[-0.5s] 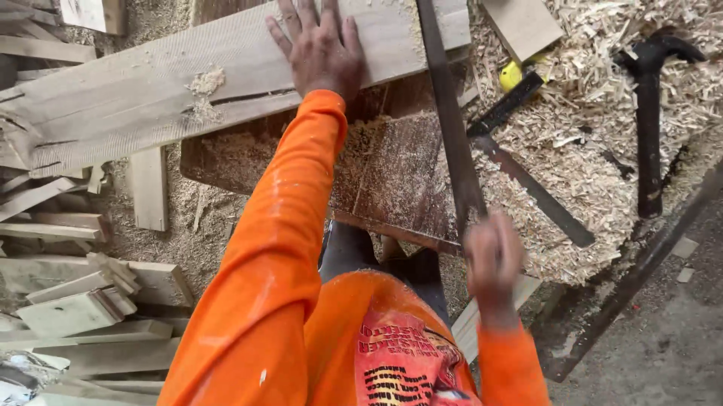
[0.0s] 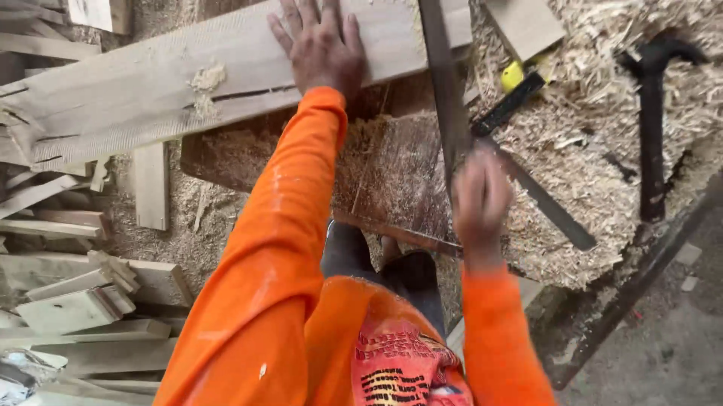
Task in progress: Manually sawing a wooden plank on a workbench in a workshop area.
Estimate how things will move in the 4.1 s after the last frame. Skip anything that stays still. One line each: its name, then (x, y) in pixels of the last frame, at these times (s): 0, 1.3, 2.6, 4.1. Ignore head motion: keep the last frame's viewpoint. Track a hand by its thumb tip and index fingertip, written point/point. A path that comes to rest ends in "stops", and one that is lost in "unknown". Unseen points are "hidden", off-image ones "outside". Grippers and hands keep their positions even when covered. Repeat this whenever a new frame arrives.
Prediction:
long wooden plank: (232, 74) (233, 72) (226, 55) (218, 67)
hand saw: (441, 62) (445, 130) (451, 120) outside
right hand: (475, 161)/(463, 168) (483, 249)/(472, 232) (487, 260)/(478, 243) (446, 46)/(439, 70)

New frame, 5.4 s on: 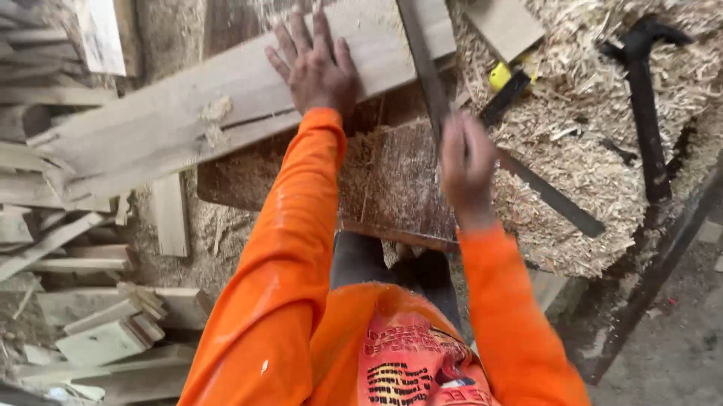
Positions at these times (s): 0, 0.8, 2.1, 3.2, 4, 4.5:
long wooden plank: (243, 96) (262, 84) (160, 27) hidden (172, 3) (172, 3)
hand saw: (420, 51) (473, 109) outside outside (424, 61) (427, 38)
left hand: (336, 30)/outside (369, 79)/outside outside unknown
right hand: (455, 122)/(451, 133) (518, 235)/(509, 216) (441, 12)/(443, 84) outside/(428, 1) (471, 217)/(468, 197) (458, 218)/(452, 195)

